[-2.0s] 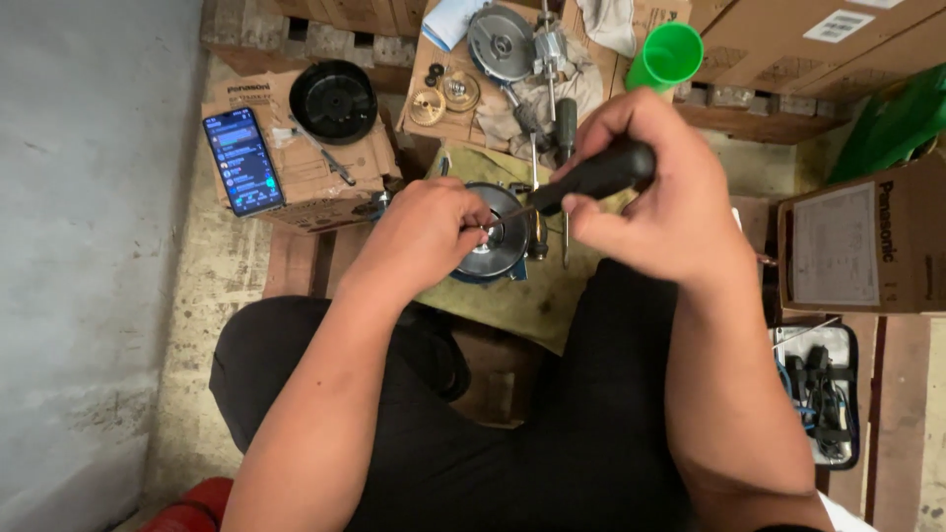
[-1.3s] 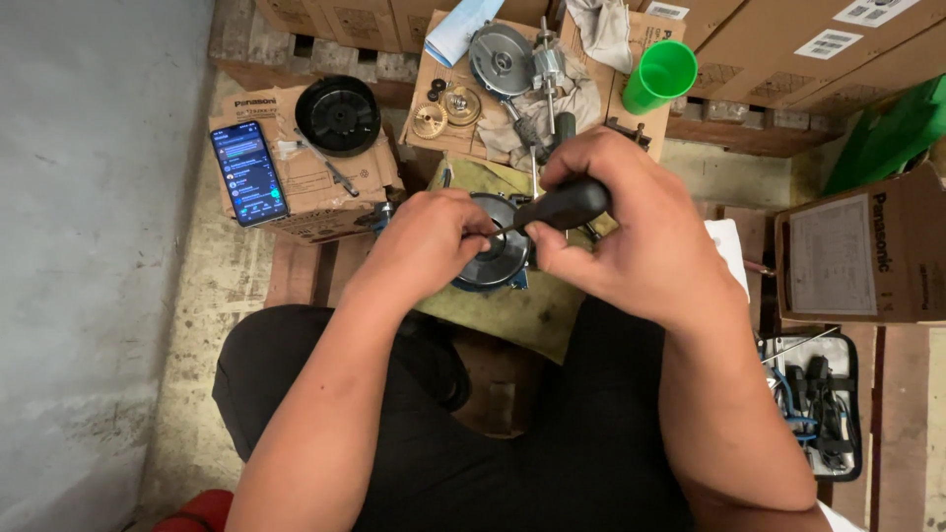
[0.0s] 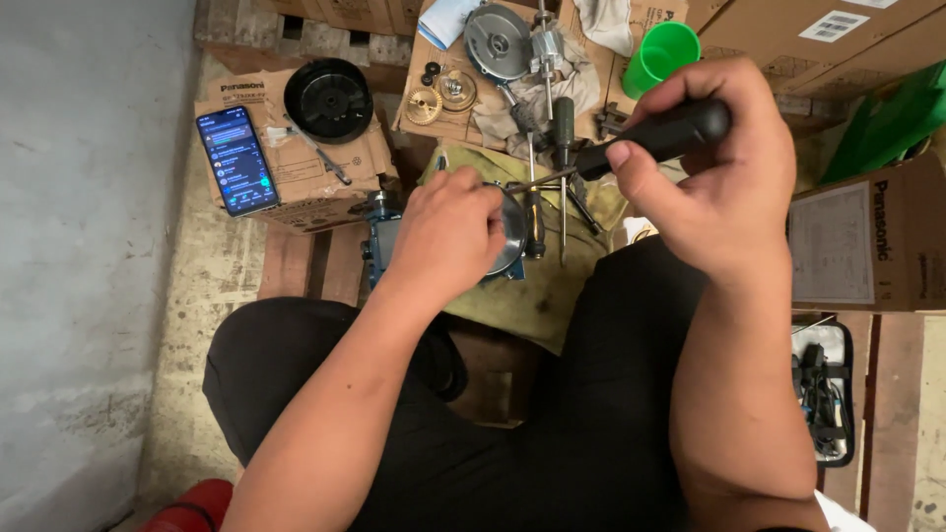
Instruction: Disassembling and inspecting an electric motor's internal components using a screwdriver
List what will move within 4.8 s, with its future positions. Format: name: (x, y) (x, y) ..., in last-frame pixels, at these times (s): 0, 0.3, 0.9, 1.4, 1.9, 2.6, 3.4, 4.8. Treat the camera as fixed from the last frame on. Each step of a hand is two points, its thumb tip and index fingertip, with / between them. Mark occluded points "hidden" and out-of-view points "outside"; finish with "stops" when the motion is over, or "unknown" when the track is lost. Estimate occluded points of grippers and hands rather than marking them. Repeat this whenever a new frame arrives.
black-handled screwdriver: (618, 154) (620, 153) (609, 162) (583, 178) (577, 176) (596, 168) (604, 162) (605, 159)
left hand: (492, 226)/(490, 230) (464, 228)/(465, 225) (461, 225)/(476, 228) (470, 232)/(484, 195) (468, 230)/(484, 202) (472, 230)/(479, 236) (471, 219)/(473, 219) (481, 228)/(480, 228)
right hand: (619, 142)/(667, 104) (619, 147)/(663, 109) (607, 156)/(643, 121) (575, 181)/(600, 143) (570, 180)/(594, 142) (599, 158)/(625, 124) (608, 149)/(641, 118) (608, 146)/(644, 115)

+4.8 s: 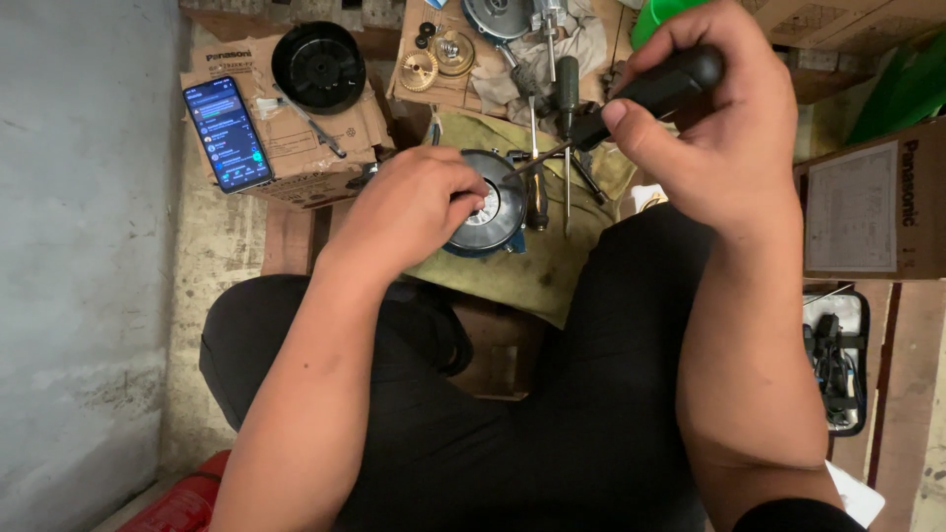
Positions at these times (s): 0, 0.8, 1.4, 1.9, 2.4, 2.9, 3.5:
black-handled screwdriver: (609, 118) (581, 136) (580, 135) (576, 141) (570, 149) (545, 146) (524, 154)
right hand: (613, 103)/(653, 65) (577, 135)/(607, 92) (576, 133)/(607, 88) (569, 137)/(601, 96) (562, 152)/(591, 104) (520, 156)/(562, 76) (473, 173)/(526, 109)

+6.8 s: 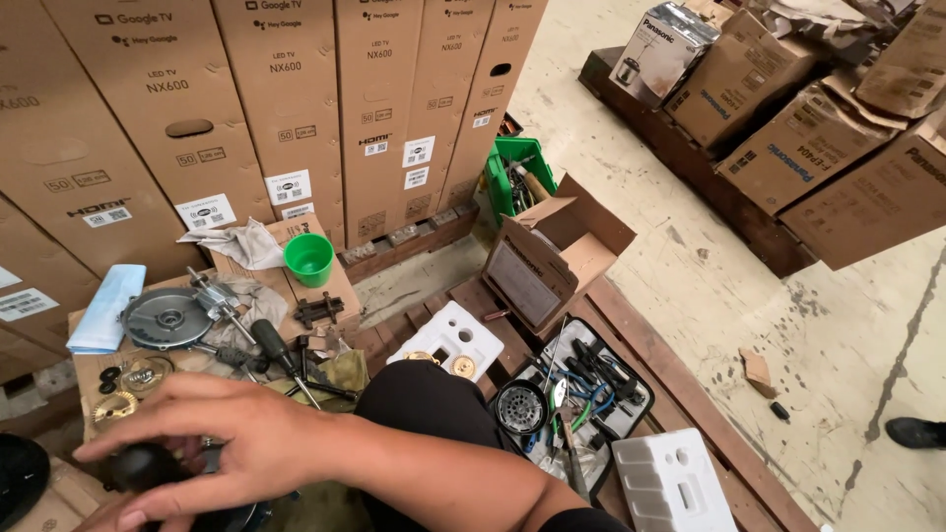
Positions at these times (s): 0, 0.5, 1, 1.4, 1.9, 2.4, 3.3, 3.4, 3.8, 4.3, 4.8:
black-handled screwdriver: (154, 473) (150, 476) (146, 484) (143, 490) (139, 497) (143, 498) (157, 502) (156, 501) (362, 398) (493, 332) (556, 457)
right hand: (127, 495)/(109, 460) (132, 510)/(122, 474) (146, 486)/(117, 478) (165, 487)/(146, 448) (164, 505)/(137, 470) (162, 509)/(177, 446) (162, 522)/(155, 453) (151, 527)/(160, 457) (87, 520)/(138, 447) (525, 297)/(533, 297) (524, 439)/(519, 421)

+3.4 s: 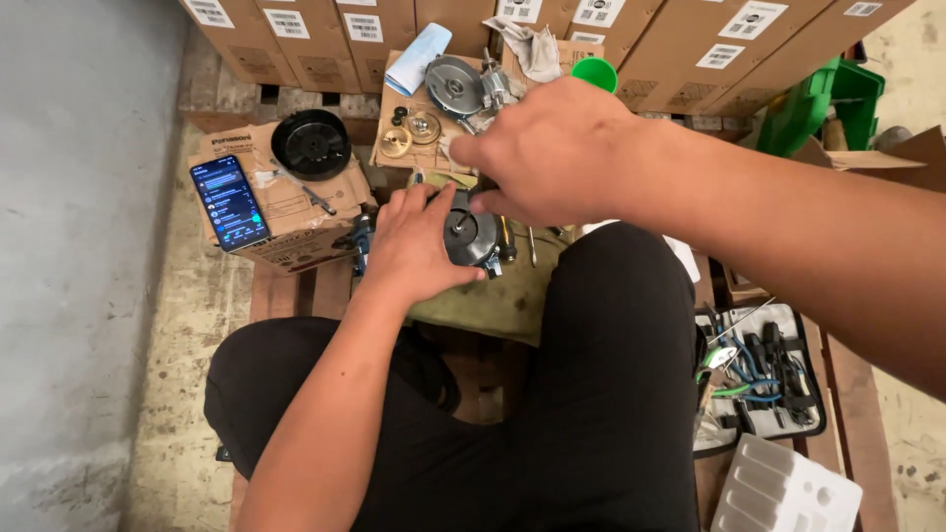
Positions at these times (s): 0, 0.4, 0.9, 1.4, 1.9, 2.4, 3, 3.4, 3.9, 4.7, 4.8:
black-handled screwdriver: (482, 192) (632, 220) (763, 245) (693, 404) (697, 413) (743, 376) (776, 143) (585, 219) (560, 223) (493, 180) (492, 180)
black perforated fan cover: (700, 337) (700, 337) (700, 337) (690, 336) (685, 340) (750, 319) (671, 142) (470, 186) (452, 207) (452, 214) (450, 215)
left hand: (484, 275)/(451, 183) (489, 272)/(448, 197) (473, 248)/(469, 216) (447, 235)/(442, 224) (419, 234)/(411, 233) (459, 243)/(448, 202) (436, 243)/(410, 161) (428, 212)/(415, 160) (433, 238)/(410, 198) (446, 253)/(401, 232) (444, 254)/(400, 224)
right hand: (476, 207)/(495, 162) (444, 174)/(483, 145) (834, 226)/(847, 231) (670, 370)/(673, 354) (666, 373)/(666, 372) (734, 345)/(743, 351) (699, 146)/(698, 105) (490, 162)/(507, 195) (466, 186)/(485, 193) (456, 186)/(458, 175) (455, 188)/(459, 176)

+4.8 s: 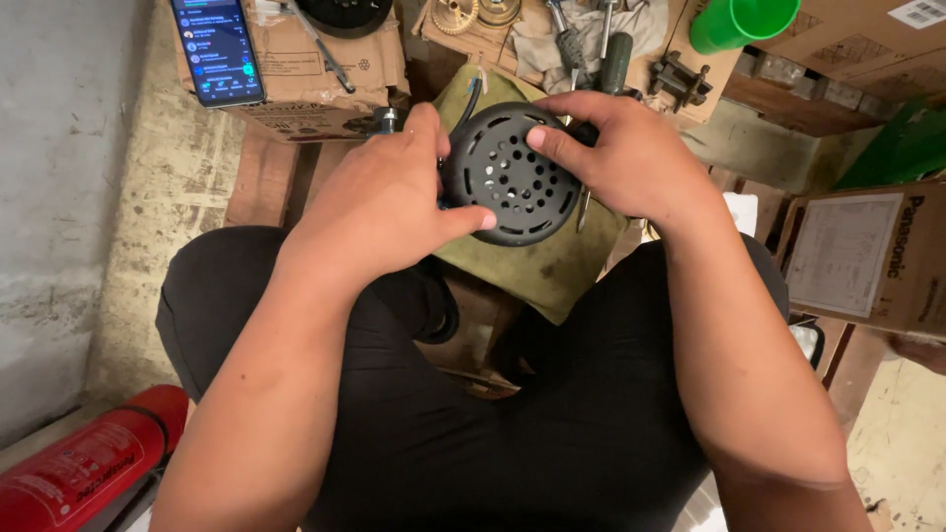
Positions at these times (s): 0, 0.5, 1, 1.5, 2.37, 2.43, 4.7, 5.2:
black-handled screwdriver: (585, 133) (582, 140) (587, 157) (672, 197) (660, 410) (630, 434) hidden hidden
white foam tray with brass parts: (736, 216) (736, 216) (736, 216) (736, 216) (736, 216) (736, 216) (741, 227) (762, 235)
left hand: (489, 225)/(440, 161) (482, 217)/(439, 175) (487, 224)/(441, 159) (515, 238)/(527, 115) (625, 445)/(638, 391) (625, 467)/(651, 416) unknown
right hand: (532, 133)/(538, 106) (535, 148)/(544, 123) (537, 196)/(541, 119) (610, 151)/(609, 89) (722, 464)/(738, 470) (665, 500)/(687, 489) (678, 249)/(759, 205) (707, 247)/(790, 217)

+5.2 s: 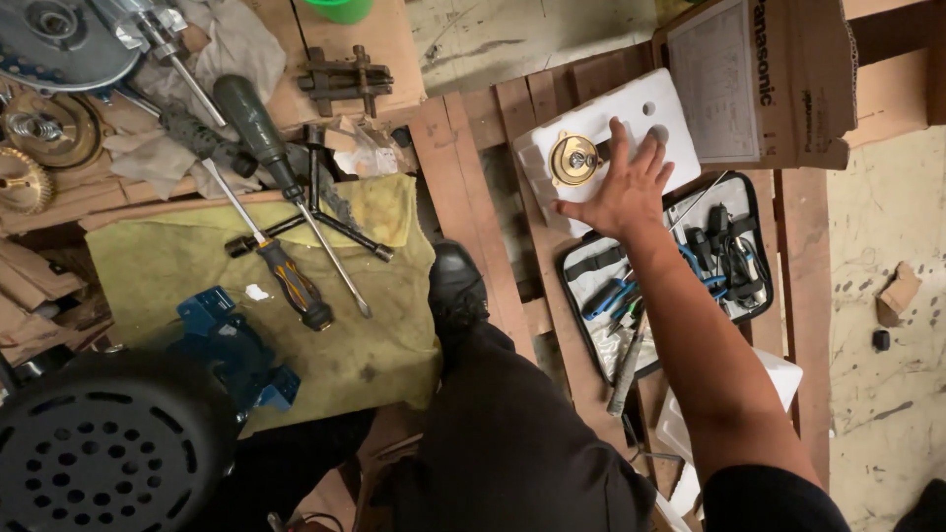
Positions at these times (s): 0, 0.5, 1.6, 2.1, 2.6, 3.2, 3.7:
black-handled screwdriver: hidden hidden outside (395, 496) (377, 502) (379, 510) (394, 491)
white foam tray with brass parts: (608, 151) (600, 154) (611, 177) stops
right hand: (548, 212)/(619, 122) (566, 207)/(651, 131) outside (425, 503)/(416, 482) (410, 510)/(401, 491) outside/(401, 511) (466, 493)/(468, 462)

